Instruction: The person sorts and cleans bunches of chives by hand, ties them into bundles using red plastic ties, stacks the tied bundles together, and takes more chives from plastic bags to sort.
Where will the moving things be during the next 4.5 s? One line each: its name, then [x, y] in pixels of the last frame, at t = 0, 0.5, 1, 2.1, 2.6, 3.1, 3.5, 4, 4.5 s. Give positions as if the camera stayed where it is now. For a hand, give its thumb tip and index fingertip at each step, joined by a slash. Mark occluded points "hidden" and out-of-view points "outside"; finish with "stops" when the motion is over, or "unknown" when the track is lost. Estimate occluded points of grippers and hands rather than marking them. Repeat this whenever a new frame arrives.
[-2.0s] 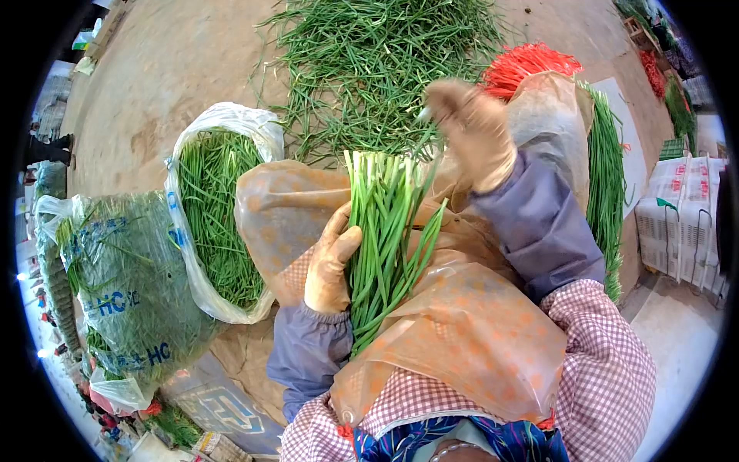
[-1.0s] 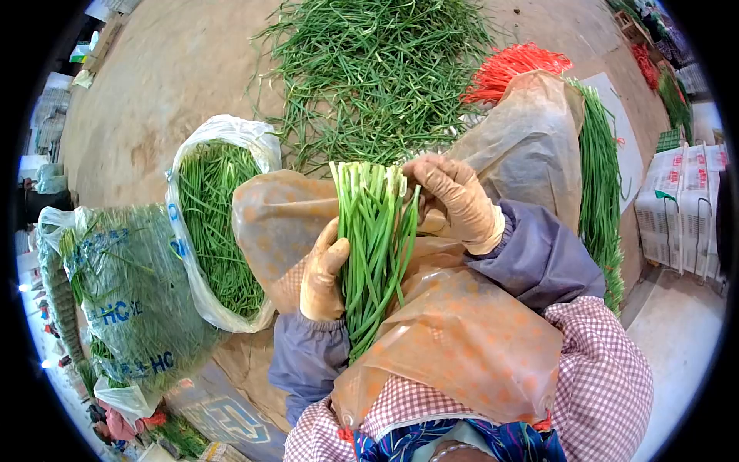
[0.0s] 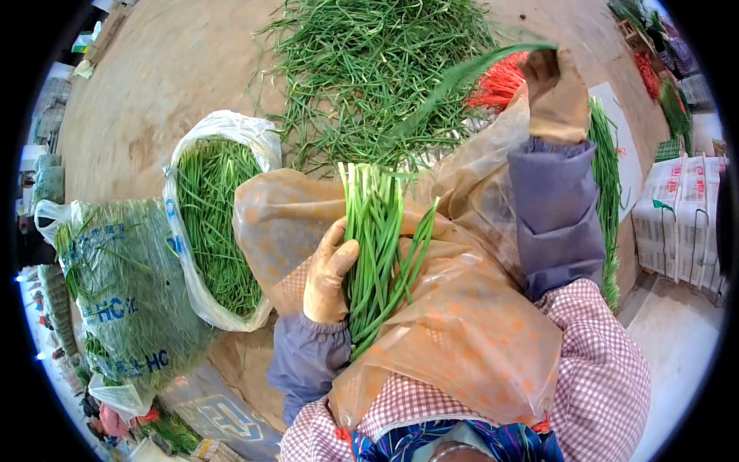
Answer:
single chive stalk: [453, 81] [70, 82] [353, 293] hidden hidden hidden hidden hidden hidden
left hand: [353, 243]/[364, 216] [360, 233]/[370, 209] [330, 248]/[370, 203] [356, 240]/[354, 209] [350, 241]/[357, 213] [351, 245]/[356, 217] [353, 243]/[358, 212] [358, 246]/[360, 210] [370, 258]/[371, 223]
right hand: [558, 43]/[542, 40] outside [364, 186]/[360, 180] [385, 215]/[386, 193] [451, 75]/[449, 59] [386, 177]/[390, 169] [432, 90]/[429, 67] [379, 166]/[378, 163] [441, 73]/[435, 82]

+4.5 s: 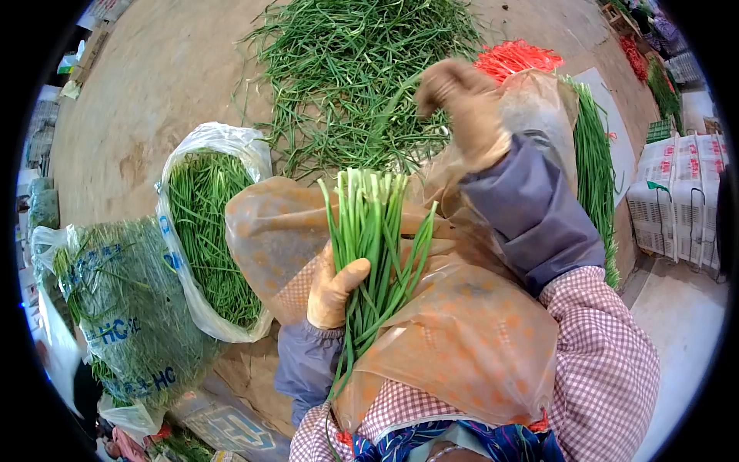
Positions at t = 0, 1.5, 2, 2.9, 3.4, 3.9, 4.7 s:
bunch of green chives: [372, 254] [355, 309] [347, 315] [334, 297] [345, 283] [341, 279] [344, 275]
left hand: [366, 264]/[364, 228] [356, 299]/[355, 261] [344, 304]/[337, 256] [353, 290]/[352, 242] [370, 268]/[359, 227] [353, 262]/[340, 218] [347, 259]/[343, 225]
right hand: [425, 72]/[419, 81] [301, 211]/[292, 202] [334, 170]/[299, 148] [357, 92]/[341, 103] [336, 242]/[322, 210] [333, 239]/[340, 223] [330, 237]/[335, 204]

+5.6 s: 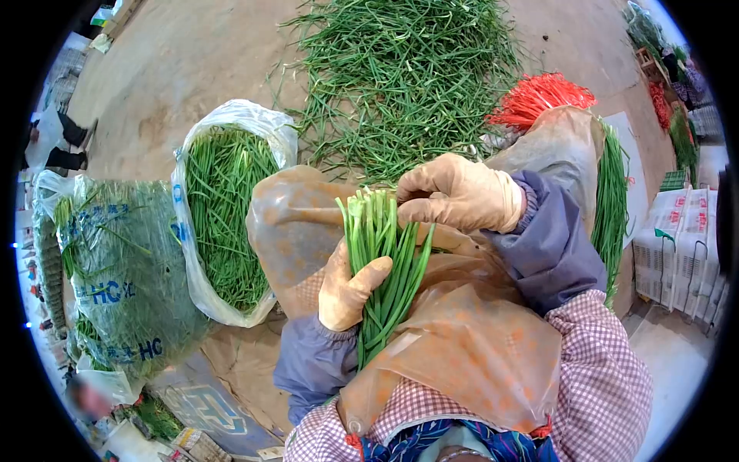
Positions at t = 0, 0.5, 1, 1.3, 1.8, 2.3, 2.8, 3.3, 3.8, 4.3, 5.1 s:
bunch of green chives: [383, 266] [380, 268] [382, 270] [384, 272] [442, 200] [511, 141] [526, 163] [524, 164] [505, 159] [505, 161] [531, 157]
left hand: [387, 263]/[385, 223] [385, 269]/[387, 223] [389, 264]/[387, 223] [405, 272]/[393, 223] [412, 259]/[402, 206] [372, 200]/[351, 151] [420, 166]/[419, 149] [447, 159]/[448, 143] [385, 140]/[393, 124] [423, 146]/[408, 107] [485, 193]/[496, 170]
right hand: [405, 214]/[398, 205] [544, 63]/[528, 57] [417, 224]/[381, 207] [418, 212]/[380, 189] [489, 82]/[473, 66] [604, 77]/[600, 72] [629, 108]/[624, 85] [610, 92]/[600, 78] [570, 83]/[572, 80] [582, 91]/[581, 82] [600, 99]/[594, 88]

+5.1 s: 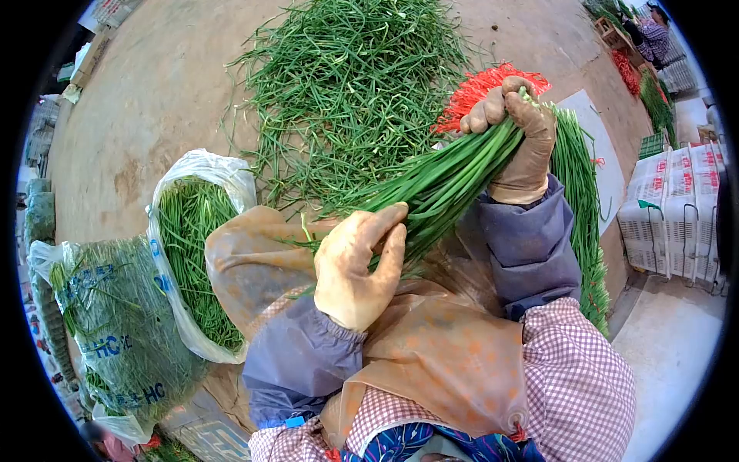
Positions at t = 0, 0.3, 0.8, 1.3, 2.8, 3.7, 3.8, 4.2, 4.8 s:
bunch of green chives: [439, 187] [434, 189] [435, 191] [427, 208] [343, 178] [310, 203] [313, 205] [320, 214] [329, 227]
left hand: [394, 233]/[401, 208] [391, 220]/[391, 209] [409, 205]/[402, 200] [374, 168]/[397, 178] [328, 130]/[301, 100] [229, 160]/[240, 114] [225, 162]/[236, 116] [214, 175]/[221, 118] [213, 174]/[218, 113]
right hand: [519, 97]/[512, 85] [513, 100]/[506, 88] [483, 100]/[479, 92] [428, 133]/[434, 120] [465, 98]/[452, 54] [373, 223]/[381, 209] [397, 199]/[402, 191] [483, 109]/[470, 103] [457, 184]/[454, 176]

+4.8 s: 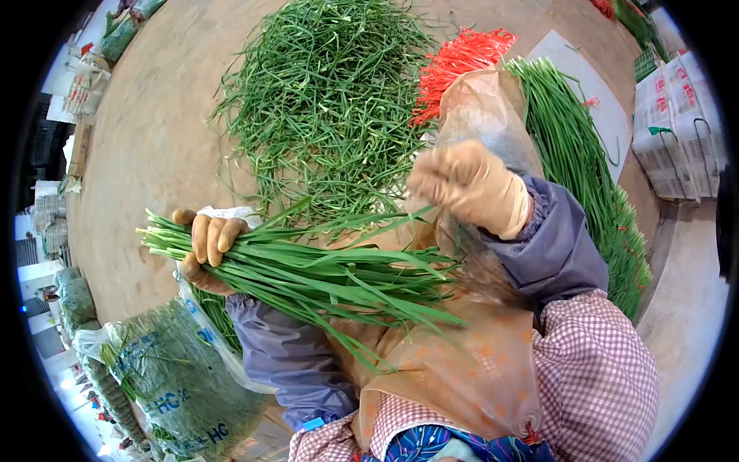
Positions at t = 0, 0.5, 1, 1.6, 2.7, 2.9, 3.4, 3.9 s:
bunch of green chives: [303, 271] [500, 189] [626, 157] [565, 143] hidden hidden hidden hidden
left hand: [193, 259]/[178, 209] [352, 185]/[314, 115] [551, 125]/[536, 83] [322, 249]/[313, 211] [206, 267]/[184, 269] [206, 270]/[187, 268] [207, 269]/[184, 261] [203, 276]/[191, 269]
right hand: [410, 197]/[411, 187] [360, 283]/[325, 147] [640, 140]/[627, 113] [573, 100]/[586, 65] [193, 251]/[191, 247] [192, 239]/[186, 235] [192, 239]/[182, 238] [202, 239]/[192, 240]

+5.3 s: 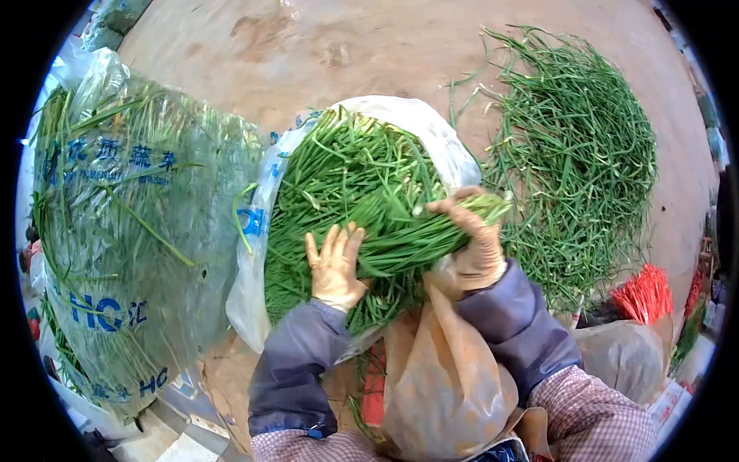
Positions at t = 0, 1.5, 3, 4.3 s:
bunch of green chives: [416, 240] [607, 459] [592, 338] outside

